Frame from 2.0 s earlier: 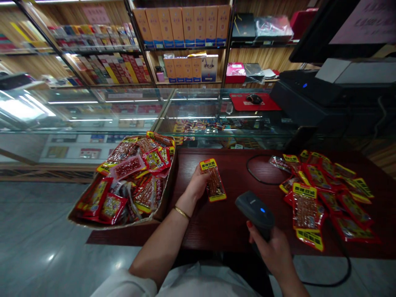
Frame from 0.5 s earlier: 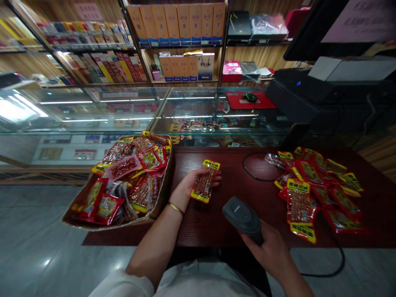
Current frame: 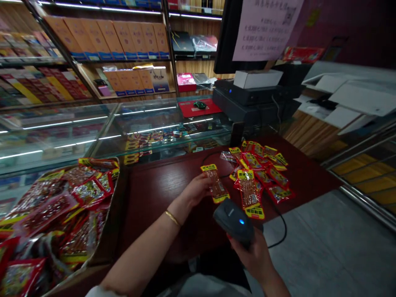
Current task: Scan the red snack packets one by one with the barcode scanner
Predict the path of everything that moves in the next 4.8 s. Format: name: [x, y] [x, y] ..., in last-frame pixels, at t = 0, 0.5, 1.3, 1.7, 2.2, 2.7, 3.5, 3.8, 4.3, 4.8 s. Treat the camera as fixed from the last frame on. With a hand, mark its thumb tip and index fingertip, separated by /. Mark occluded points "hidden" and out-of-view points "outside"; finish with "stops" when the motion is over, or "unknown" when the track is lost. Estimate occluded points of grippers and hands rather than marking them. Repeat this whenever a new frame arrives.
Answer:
black barcode scanner: [234, 222] [240, 221] [214, 221] [213, 218] [206, 214] [204, 213] [206, 211] [206, 211] [216, 214] [237, 217]
yellow-edged snack packet: [215, 183] [268, 176] stops
small red snack packet: [88, 192] [88, 192] [90, 201] [155, 187] [167, 187] [163, 177] [167, 176] [172, 177] [183, 184] [224, 171]
left hand: [214, 182]/[216, 175] [222, 176]/[222, 169] [79, 215]/[90, 200] [153, 191]/[150, 187] [165, 192]/[170, 184] [160, 182]/[160, 177] [163, 183]/[162, 180] [166, 184]/[166, 180] [182, 188]/[181, 182] [221, 178]/[220, 169]
right hand: [229, 235]/[225, 231] [232, 235]/[233, 240] [206, 240]/[210, 242] [204, 236]/[209, 238] [199, 229]/[208, 238] [197, 226]/[207, 237] [199, 225]/[208, 237] [200, 224]/[208, 236] [209, 225]/[216, 237] [228, 231]/[232, 243]

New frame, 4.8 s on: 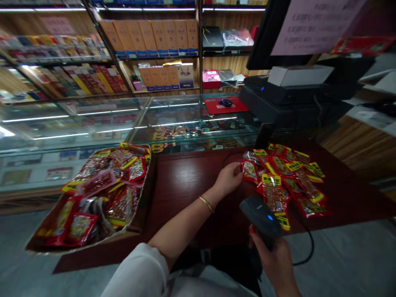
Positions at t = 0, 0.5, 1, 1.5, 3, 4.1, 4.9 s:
black barcode scanner: [261, 219] [233, 212] [233, 214] [235, 210] [229, 209] [255, 218] [231, 218]
small red snack packet: [136, 169] [136, 169] [139, 167] [192, 169] [189, 170] [249, 166] [249, 166]
left hand: [246, 176]/[247, 167] [134, 186]/[135, 170] [138, 173]/[139, 165] [188, 177]/[190, 172] [191, 174]/[190, 173] [240, 174]/[239, 166] [130, 202]/[128, 206]
right hand: [251, 229]/[252, 242] [225, 228]/[229, 235] [226, 228]/[231, 239] [228, 223]/[233, 233] [221, 220]/[229, 233] [246, 230]/[248, 238] [222, 233]/[229, 241]

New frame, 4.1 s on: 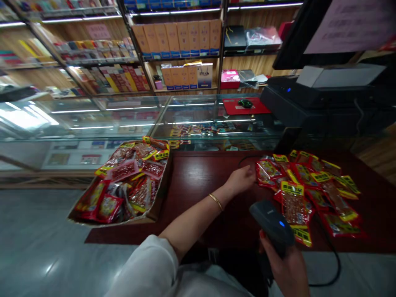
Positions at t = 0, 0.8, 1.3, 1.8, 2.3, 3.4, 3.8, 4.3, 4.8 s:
black barcode scanner: [272, 224] [245, 220] [248, 218] [237, 221] [239, 217] [241, 218] [243, 222] [249, 218] [249, 218]
clear pink snack packet: hidden [128, 191] [210, 179] [216, 179] [215, 178] [267, 174] stops
yellow-edged snack packet: hidden hidden hidden hidden hidden [145, 192] [146, 193] [203, 171] [206, 173]
left hand: [257, 176]/[256, 168] [149, 191]/[147, 194] [208, 180]/[208, 176] [215, 180]/[217, 177] [215, 181]/[218, 176] [148, 188]/[148, 185] [147, 196]/[150, 192] [193, 173]/[195, 171] [206, 171]/[207, 173]
right hand: [261, 235]/[262, 243] [236, 233]/[241, 243] [240, 230]/[245, 242] [234, 233]/[233, 231] [236, 228]/[236, 227] [235, 233]/[241, 239] [236, 235]/[242, 244] [242, 230]/[246, 238] [241, 229]/[245, 238]

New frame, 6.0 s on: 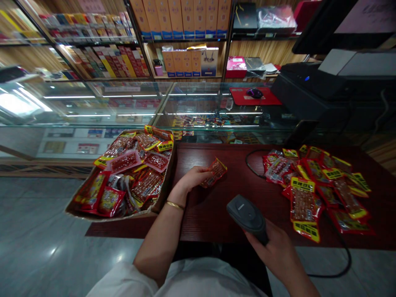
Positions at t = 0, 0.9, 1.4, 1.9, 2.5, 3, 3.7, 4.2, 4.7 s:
black barcode scanner: [247, 217] [278, 224] [253, 216] [259, 217] [259, 214] [252, 211] [246, 215] [253, 215] [285, 225]
yellow-edged snack packet: [214, 172] [279, 163] [279, 163] [279, 163] [279, 163] [279, 163] [279, 163] [279, 163] hidden
yellow-edged snack packet: [147, 185] [147, 185] [151, 184] [149, 156] [219, 166] [215, 170] [210, 175] [219, 177] [284, 161]
right hand: [249, 228]/[246, 220] [273, 236]/[270, 230] [247, 230]/[247, 225] [252, 231]/[253, 227] [254, 226]/[252, 223] [250, 223]/[247, 218] [248, 228]/[243, 218] [254, 227]/[249, 219] [277, 236]/[274, 232]

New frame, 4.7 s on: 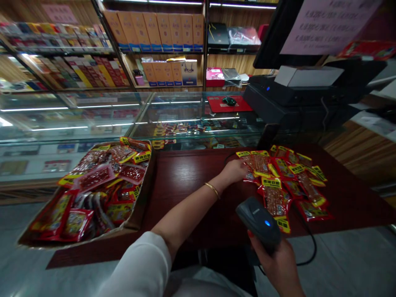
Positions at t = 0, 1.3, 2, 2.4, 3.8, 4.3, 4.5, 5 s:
black barcode scanner: [259, 223] [236, 217] [234, 210] [234, 207] [245, 217] [242, 216] [240, 215] [237, 214]
small red snack packet: hidden [184, 177] [198, 179] [204, 179] [263, 174] stops
small red snack packet: hidden hidden hidden hidden hidden hidden [125, 182] [192, 174]
left hand: [251, 169]/[255, 167] [184, 180]/[186, 169] [198, 182]/[200, 173] [204, 185]/[202, 175] [155, 193]/[160, 187] [137, 181]/[146, 177] [130, 176]/[137, 175] [189, 176]/[190, 167]
right hand: [251, 235]/[250, 231] [230, 231]/[231, 230] [227, 221]/[230, 223] [225, 217]/[230, 228] [235, 230]/[239, 237] unknown

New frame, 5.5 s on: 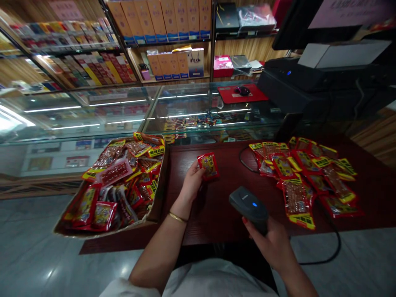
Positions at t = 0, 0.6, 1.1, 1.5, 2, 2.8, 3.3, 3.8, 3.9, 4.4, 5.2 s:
black barcode scanner: [249, 208] [252, 207] [251, 206] [254, 207] [286, 215] [254, 213] [256, 210] [257, 210] [255, 208] [249, 206] [245, 204]
small red snack packet: [208, 166] [208, 166] [208, 166] [211, 168] [285, 159] stops
small red snack packet: hidden hidden hidden hidden hidden [137, 194] [131, 176] [207, 158] [208, 168] [212, 170] [201, 161]
left hand: [209, 169]/[207, 161] [208, 168]/[206, 162] [209, 169]/[207, 163] [216, 170]/[214, 163] [279, 157]/[279, 152] [136, 204]/[137, 192] [126, 184]/[124, 185] [205, 165]/[203, 160] [204, 168]/[204, 165] [206, 172]/[208, 161] [205, 169]/[206, 164]
right hand: [245, 218]/[245, 220] [247, 218]/[249, 223] [247, 217]/[247, 219] [251, 218]/[249, 218] [278, 224]/[274, 225] [246, 228]/[250, 232] [248, 225]/[252, 230] [248, 222]/[255, 234] [248, 220]/[255, 233] [242, 216]/[248, 226] [239, 215]/[243, 221]

